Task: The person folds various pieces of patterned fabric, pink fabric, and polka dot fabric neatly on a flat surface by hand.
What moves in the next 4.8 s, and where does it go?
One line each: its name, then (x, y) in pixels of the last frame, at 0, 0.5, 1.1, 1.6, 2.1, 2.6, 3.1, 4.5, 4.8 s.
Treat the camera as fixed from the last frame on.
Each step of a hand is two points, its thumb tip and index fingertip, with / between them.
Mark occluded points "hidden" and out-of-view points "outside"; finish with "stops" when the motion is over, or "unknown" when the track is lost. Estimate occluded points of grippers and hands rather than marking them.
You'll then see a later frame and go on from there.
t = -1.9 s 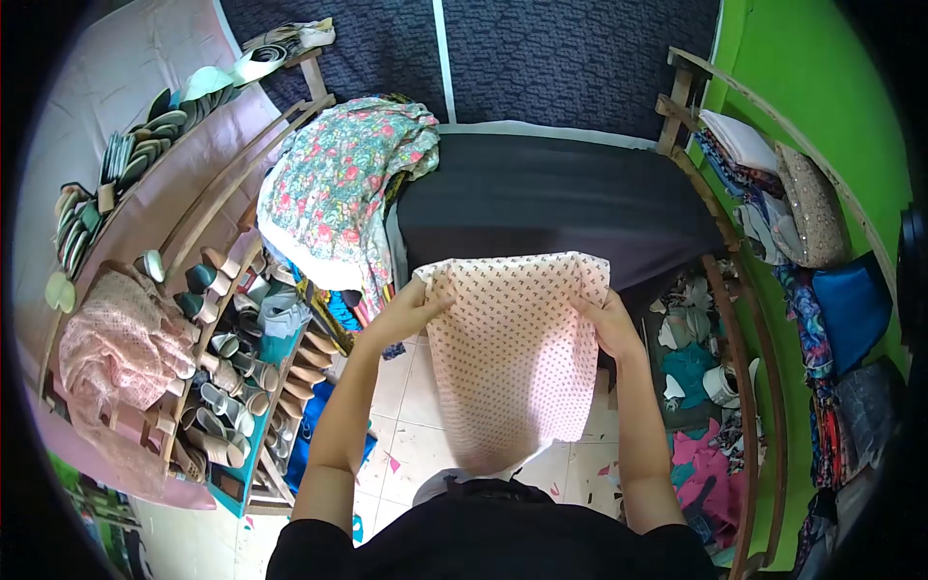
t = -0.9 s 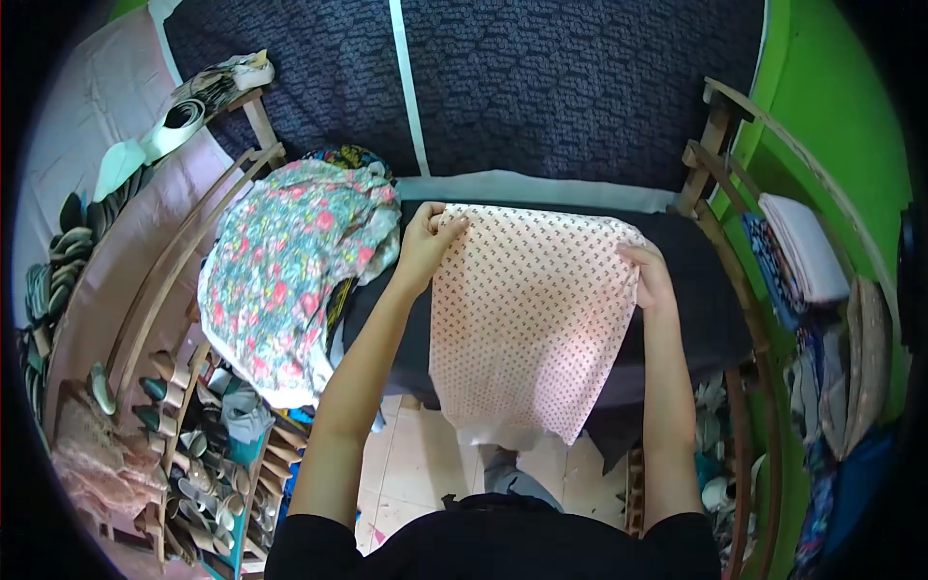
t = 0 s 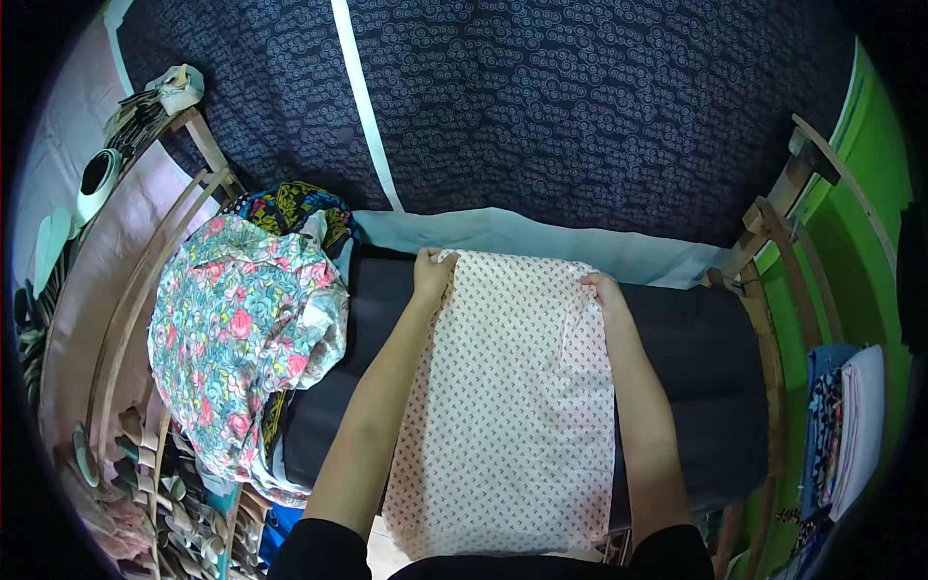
pale pink dotted fabric: (508, 406) (510, 408) (511, 405) (512, 363) (511, 400) (507, 418) (506, 427) (487, 488) (493, 465)
left hand: (455, 254)/(445, 253) (505, 323)/(497, 295) (455, 270)/(448, 249) (451, 205)/(444, 201) (425, 426)/(399, 397) (439, 448)/(429, 437) (442, 470)/(443, 460) (432, 508)/(391, 466) (439, 510)/(402, 474)
right hand: (580, 279)/(575, 275) (524, 314)/(527, 291) (587, 285)/(591, 252) (591, 219)/(597, 211) (620, 410)/(637, 387) (579, 459)/(570, 453) (564, 466)/(557, 453) (536, 533)/(534, 518) (552, 510)/(535, 501)

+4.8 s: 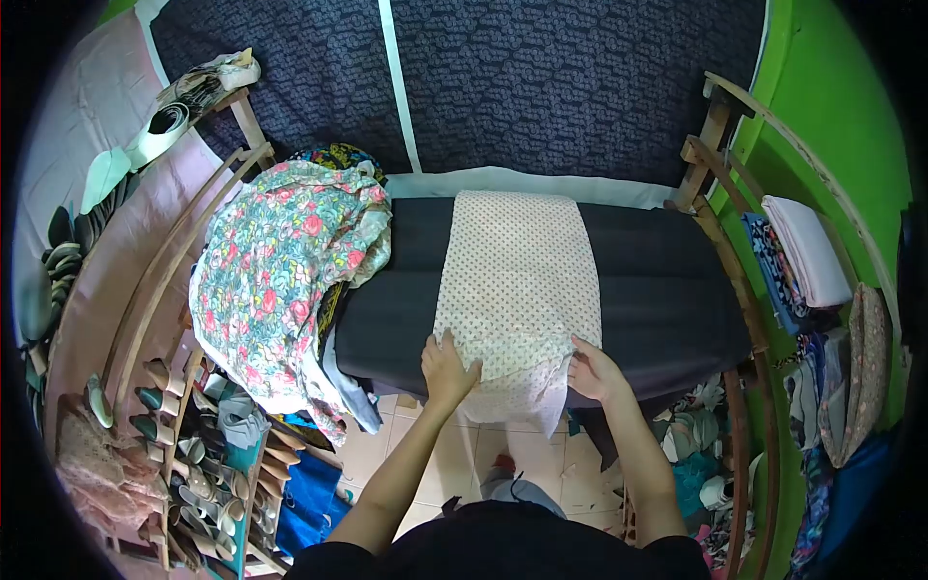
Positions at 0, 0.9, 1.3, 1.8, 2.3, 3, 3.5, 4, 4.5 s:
pale pink dotted fabric: (519, 304) (528, 296) (522, 296) (525, 295) (534, 294) (531, 290) stops
left hand: (479, 363)/(446, 329) (518, 363)/(514, 321) (465, 341)/(435, 325) (479, 345)/(463, 344) (492, 327)/(497, 325) (483, 329)/(484, 331) (490, 363)/(488, 357) (487, 322)/(475, 290) (475, 353)/(480, 322)
right hand: (572, 339)/(556, 342) (578, 338)/(576, 343) (595, 312)/(615, 302) (566, 325)/(556, 320) (586, 299)/(575, 294) (604, 333)/(618, 319) (575, 378)/(572, 368) (595, 332)/(589, 317) (559, 378)/(565, 313)

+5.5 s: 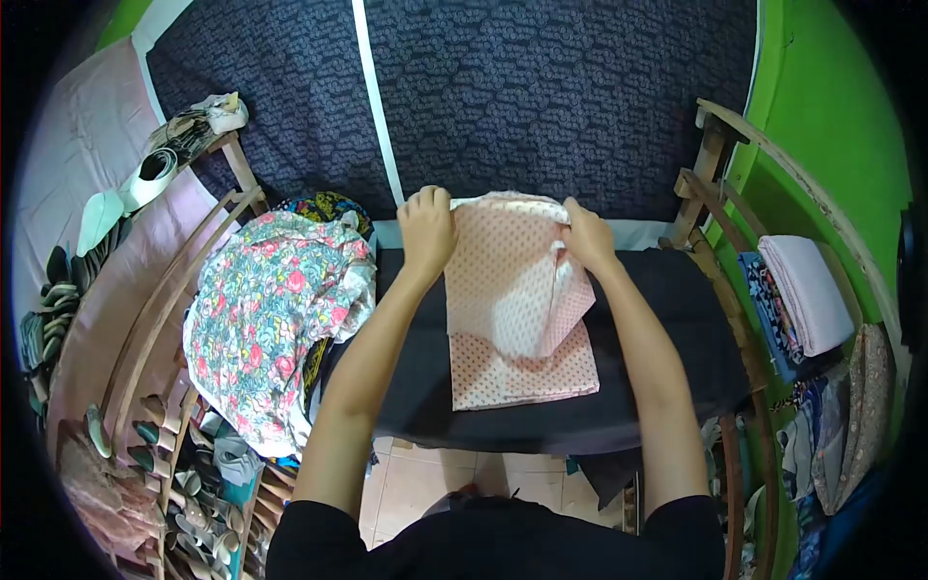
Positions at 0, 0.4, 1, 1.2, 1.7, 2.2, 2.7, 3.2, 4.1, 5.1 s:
pale pink dotted fabric: (518, 302) (518, 315) (521, 342) (522, 338) (518, 336) (515, 327) (517, 331) (510, 293) (519, 356) (533, 378)
left hand: (451, 210)/(446, 198) (443, 239)/(447, 223) (474, 449)/(466, 421) (517, 433)/(512, 396) (468, 345)/(456, 322) (455, 264)/(439, 260) (464, 242)/(446, 244) (480, 226)/(483, 216) (458, 378)/(464, 370) (528, 385)/(525, 359)
right hand: (562, 229)/(567, 216) (580, 250)/(565, 229) (578, 419)/(560, 405) (556, 397)/(553, 371) (585, 328)/(595, 315) (565, 256)/(580, 252) (542, 246)/(549, 247) (509, 230)/(499, 202) (582, 360)/(567, 346) (536, 371)/(535, 341)

